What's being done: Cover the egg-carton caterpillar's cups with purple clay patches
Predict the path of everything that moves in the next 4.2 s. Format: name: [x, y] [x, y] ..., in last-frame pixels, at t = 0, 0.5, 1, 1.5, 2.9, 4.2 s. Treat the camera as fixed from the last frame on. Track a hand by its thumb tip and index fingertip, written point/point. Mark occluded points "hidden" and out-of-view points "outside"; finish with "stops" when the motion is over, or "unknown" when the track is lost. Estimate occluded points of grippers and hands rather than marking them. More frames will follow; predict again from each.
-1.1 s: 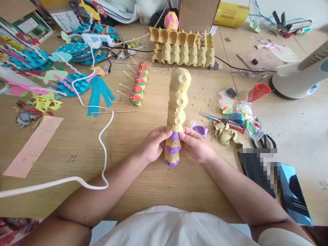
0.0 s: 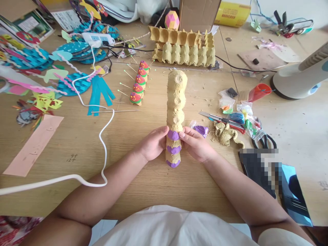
left hand: [170, 127]/[177, 132] [174, 132]/[177, 134] [177, 134]/[177, 136] [176, 134]/[178, 137] [169, 126]/[175, 130] [170, 128]/[176, 132]
right hand: [180, 133]/[178, 136] [179, 135]/[176, 136] [180, 133]/[178, 138] [184, 128]/[179, 134] [187, 124]/[184, 124] [175, 139]/[175, 129]

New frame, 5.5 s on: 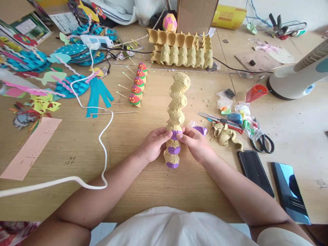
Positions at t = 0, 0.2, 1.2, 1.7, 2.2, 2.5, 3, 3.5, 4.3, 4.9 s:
right hand: [176, 134]/[178, 136] [176, 134]/[179, 136] [182, 132]/[181, 135] stops

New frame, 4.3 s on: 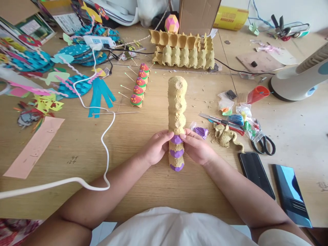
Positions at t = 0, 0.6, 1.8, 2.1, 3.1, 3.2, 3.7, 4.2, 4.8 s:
yellow egg-carton strip with purple clay patches: [177, 124] [177, 124] [178, 126] [177, 126] [178, 125] [178, 125] [177, 128] [176, 127] [177, 131]
left hand: [174, 132]/[178, 137] [172, 129]/[179, 134] [176, 132]/[178, 132] [174, 130]/[175, 131] [173, 130]/[174, 133] [172, 128]/[174, 131] [174, 132]/[174, 134] [174, 132]/[173, 135] [175, 134]/[174, 140]
right hand: [181, 135]/[182, 138] [182, 134]/[182, 138] [184, 128]/[181, 133] [181, 132]/[180, 135] [180, 133]/[179, 135] [180, 133]/[179, 134] [176, 137]/[178, 140] [180, 138]/[177, 134] [178, 141]/[176, 138]

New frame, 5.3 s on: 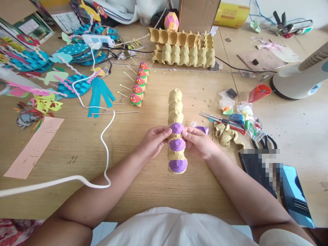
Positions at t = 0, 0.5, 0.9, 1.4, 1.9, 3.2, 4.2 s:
left hand: [171, 129]/[173, 133] [177, 134]/[173, 138] [177, 135]/[172, 138] [174, 131]/[173, 134] [175, 132]/[173, 136] [174, 132]/[175, 136] [176, 136]/[173, 141]

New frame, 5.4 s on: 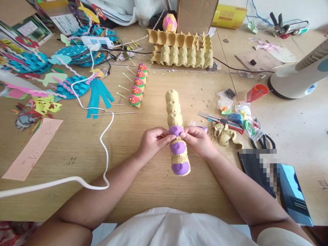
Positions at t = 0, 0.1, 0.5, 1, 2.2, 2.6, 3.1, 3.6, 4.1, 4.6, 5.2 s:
left hand: [177, 136]/[171, 140] [177, 136]/[171, 141] [177, 137]/[171, 141] [176, 137]/[166, 141] [174, 137]/[177, 137] [177, 138]/[178, 139] [172, 131]/[176, 137] [173, 131]/[176, 136] [174, 134]/[176, 137] [174, 134]/[175, 137] [173, 131]/[179, 137]
right hand: [179, 134]/[183, 140] [178, 134]/[184, 141] [178, 136]/[182, 141] [181, 132]/[178, 135] [175, 142]/[174, 139] [179, 136]/[177, 138] [183, 131]/[178, 137] [183, 131]/[178, 136] [179, 135]/[179, 140] [182, 132]/[176, 138] [185, 128]/[182, 134]

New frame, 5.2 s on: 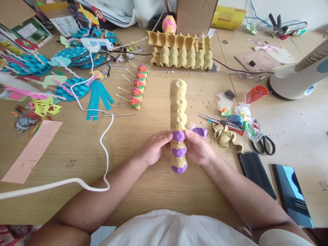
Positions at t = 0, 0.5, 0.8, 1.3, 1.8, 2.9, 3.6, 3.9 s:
left hand: [173, 133]/[178, 139] [171, 132]/[175, 134] [172, 134]/[176, 136] [177, 140]/[172, 141] [179, 144]/[172, 144] [171, 131]/[175, 136] [169, 128]/[173, 134] [170, 130]/[172, 136]
right hand: [185, 130]/[181, 136] [181, 136]/[181, 137] [181, 134]/[181, 138] [182, 132]/[179, 138] [179, 134]/[180, 140] [181, 132]/[177, 138] [177, 137]/[174, 140] [175, 141]/[181, 148]

